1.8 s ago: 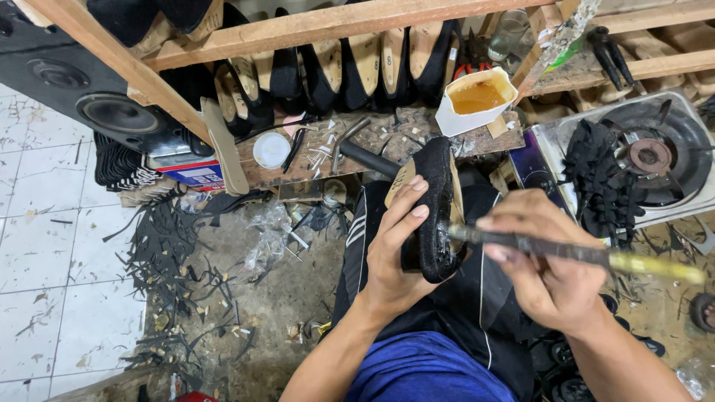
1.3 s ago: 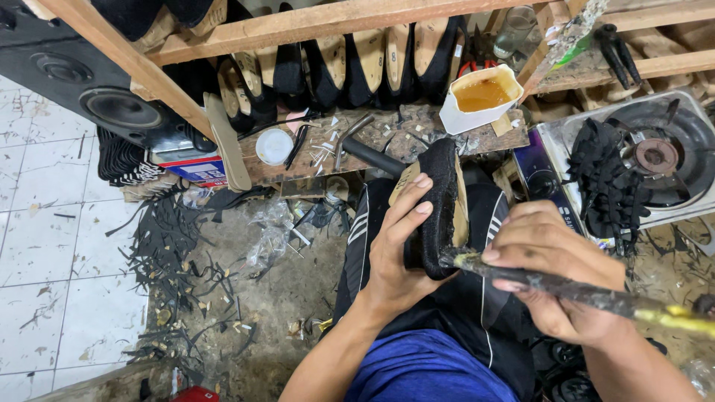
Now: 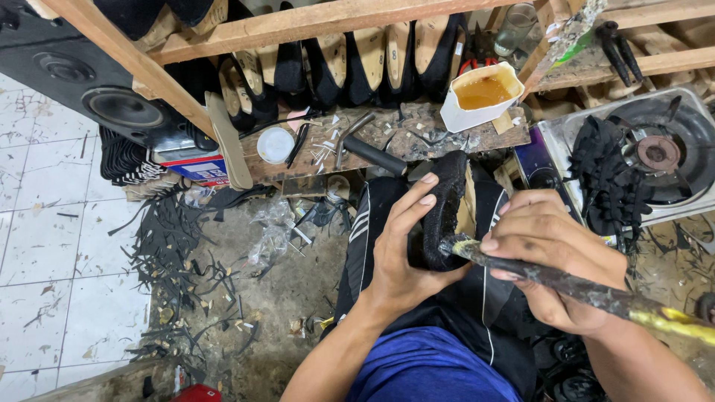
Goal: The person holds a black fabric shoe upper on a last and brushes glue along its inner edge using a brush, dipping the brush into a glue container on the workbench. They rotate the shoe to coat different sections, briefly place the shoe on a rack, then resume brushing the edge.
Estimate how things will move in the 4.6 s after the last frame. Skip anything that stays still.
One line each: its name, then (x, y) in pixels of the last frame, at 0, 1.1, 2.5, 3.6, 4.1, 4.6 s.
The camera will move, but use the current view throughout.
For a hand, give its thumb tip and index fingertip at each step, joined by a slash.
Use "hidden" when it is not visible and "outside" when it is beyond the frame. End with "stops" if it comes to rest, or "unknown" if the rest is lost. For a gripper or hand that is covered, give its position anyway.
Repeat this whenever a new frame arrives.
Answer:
black fabric shoe on a wooden last: (445, 212) (452, 246) (472, 284) (454, 283) (432, 276) (394, 256)
glue brush with dark and yellow handle: (581, 289) (579, 302) (583, 313) (592, 296) (517, 238) (500, 79)
left hand: (473, 255)/(431, 198) (482, 290)/(445, 203) (458, 311)/(454, 212) (436, 295)/(444, 212) (392, 256)/(422, 201) (359, 254)/(390, 216)
right hand: (489, 264)/(497, 245) (492, 258)/(499, 243) (494, 264)/(494, 242) (515, 258)/(510, 238) (473, 243)/(463, 223) (490, 95)/(500, 91)

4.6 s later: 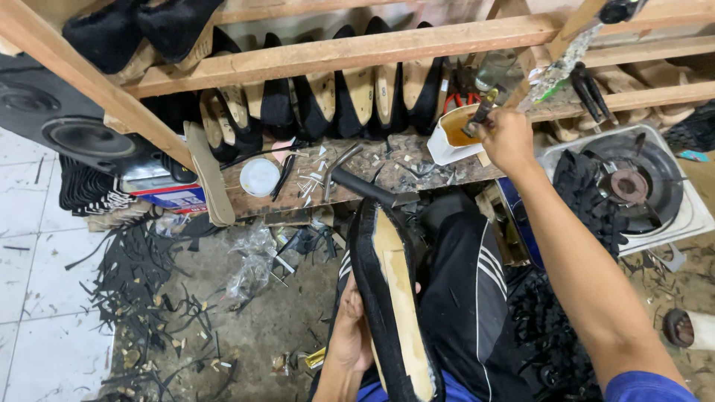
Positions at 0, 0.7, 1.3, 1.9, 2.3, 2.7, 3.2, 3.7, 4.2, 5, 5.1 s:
black fabric shoe on a wooden last: (391, 299) (413, 293) (418, 310) (420, 318) (420, 319) (421, 319) (421, 318) (421, 318) (420, 317) (415, 318) (416, 314)
glue brush with dark and yellow handle: (481, 113) (555, 196) (575, 247) (580, 281) (581, 273) (583, 299) (584, 343) (561, 374) (527, 383) (548, 355) (514, 372)
left hand: (356, 301)/(383, 255) (390, 305)/(388, 246) (397, 338)/(391, 264) (403, 347)/(396, 268) (402, 350)/(397, 270) (403, 351)/(397, 269) (399, 343)/(397, 263) (397, 334)/(394, 262) (389, 322)/(395, 259) (380, 312)/(400, 259) (375, 310)/(399, 256)
right hand: (473, 128)/(482, 125) (489, 207)/(489, 195) (491, 253)/(494, 230) (488, 273)/(495, 253) (494, 262)/(501, 246) (497, 278)/(498, 264) (488, 312)/(491, 292) (466, 322)/(476, 302) (474, 342)/(471, 321) (460, 328)/(447, 313) (448, 316)/(440, 299)

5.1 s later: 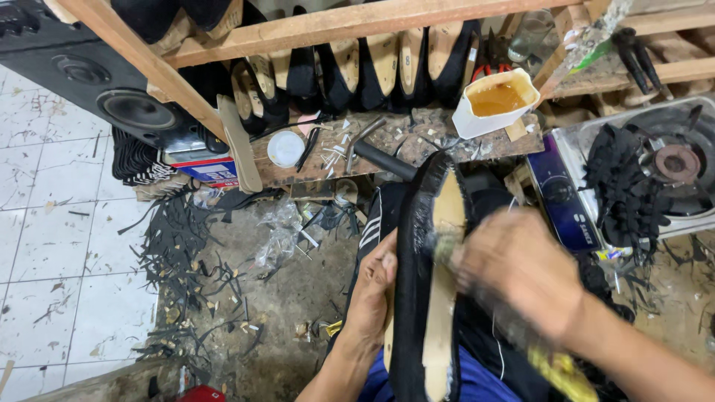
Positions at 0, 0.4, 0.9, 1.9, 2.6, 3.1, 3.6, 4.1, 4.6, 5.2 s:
black fabric shoe on a wooden last: (428, 277) (388, 254) (391, 242) (439, 236) (438, 236) (427, 226) (431, 225) stops
glue brush with dark and yellow handle: (516, 322) (550, 64) (532, 73) (569, 202) (564, 235) (552, 299) (561, 282) (563, 318) (548, 324) (557, 292)
left hand: (387, 269)/(416, 224) (352, 243)/(400, 240) (354, 247)/(381, 222) (412, 257)/(414, 202) (413, 254)/(413, 202) (403, 241)/(403, 194) (408, 243)/(406, 190) (403, 237)/(402, 188) (407, 237)/(407, 190) (407, 239)/(408, 191)
right hand: (454, 270)/(446, 250) (524, 85)/(532, 83) (517, 100)/(531, 99) (493, 213)/(494, 191) (487, 228)/(487, 208) (484, 277)/(481, 256) (493, 264)/(485, 242) (486, 283)/(489, 267) (477, 281)/(481, 263) (484, 315)/(476, 293)

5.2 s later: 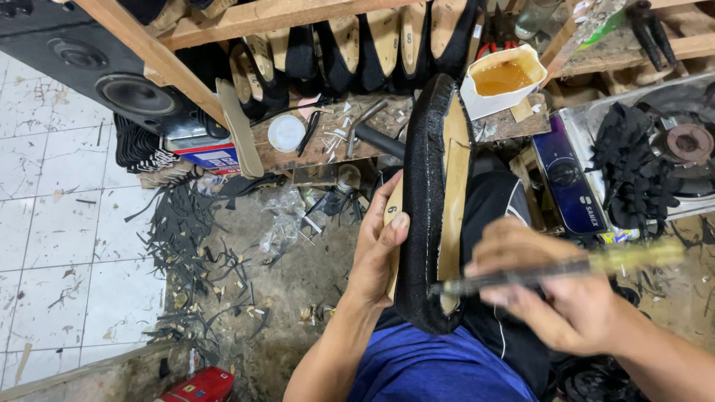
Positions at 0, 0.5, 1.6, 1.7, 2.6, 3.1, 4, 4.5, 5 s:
black fabric shoe on a wooden last: (432, 203) (439, 211) (445, 228) (435, 223) (402, 227) (413, 233) (453, 195) (444, 203) (440, 200)
glue brush with dark and yellow handle: (559, 271) (585, 219) (591, 170) (542, 230) (525, 63) (533, 58) (625, 210) (604, 174) (597, 206)
left hand: (407, 221)/(409, 173) (415, 228)/(415, 177) (412, 252)/(420, 192) (392, 240)/(414, 186) (378, 258)/(368, 219) (394, 251)/(386, 223) (443, 243)/(432, 217) (432, 253)/(430, 229) (427, 246)/(427, 226)
right hand: (484, 295)/(476, 273) (505, 208)/(507, 195) (508, 162)/(512, 150) (488, 201)/(485, 184) (513, 80)/(526, 76) (528, 71)/(544, 71) (530, 212)/(532, 198) (517, 203)/(510, 185) (509, 230)/(507, 211)

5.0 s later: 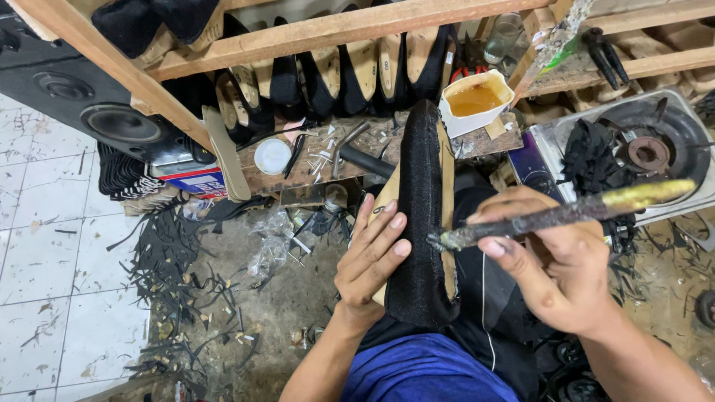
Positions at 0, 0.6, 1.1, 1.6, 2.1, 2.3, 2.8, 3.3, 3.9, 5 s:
black fabric shoe on a wooden last: (421, 216) (419, 212) (418, 212) (417, 212) (419, 215) (422, 217) (432, 228) (436, 234) (391, 205) (413, 196)
glue brush with dark and yellow handle: (562, 216) (578, 233) (569, 228) (571, 240) (567, 247) (568, 267) (566, 273) (563, 282) (562, 58) (541, 209)
left hand: (411, 261)/(410, 241) (407, 258)/(406, 236) (408, 252)/(406, 232) (416, 255)/(403, 230) (418, 251)/(406, 226) (423, 257)/(406, 224) (431, 263)/(411, 220) (428, 263)/(414, 222) (380, 236)/(380, 207) (415, 240)/(400, 212)
right hand: (486, 241)/(482, 223) (501, 255)/(499, 237) (488, 256)/(487, 234) (490, 262)/(489, 240) (487, 269)/(484, 244) (484, 280)/(481, 257) (490, 281)/(489, 254) (491, 286)/(479, 264) (519, 78)/(523, 76) (474, 211)/(480, 191)

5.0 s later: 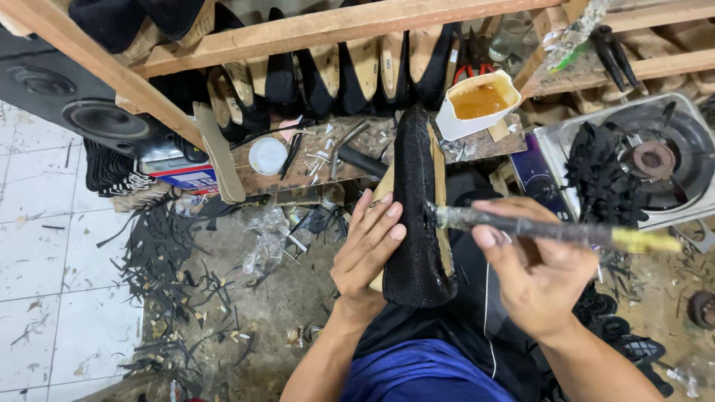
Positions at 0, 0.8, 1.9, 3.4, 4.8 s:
black fabric shoe on a wooden last: (417, 209) (417, 222) (424, 229) (430, 275) (396, 267)
glue brush with dark and yellow handle: (553, 229) (576, 232) (575, 262) (578, 326) (562, 68)
left hand: (418, 254)/(403, 227) (407, 260)/(407, 240) (417, 260)/(413, 234) (429, 302)/(428, 249) (354, 220)/(396, 214)
right hand: (481, 228)/(488, 207) (501, 256)/(496, 236) (498, 275)/(500, 251) (497, 298)/(499, 281) (524, 85)/(527, 88)

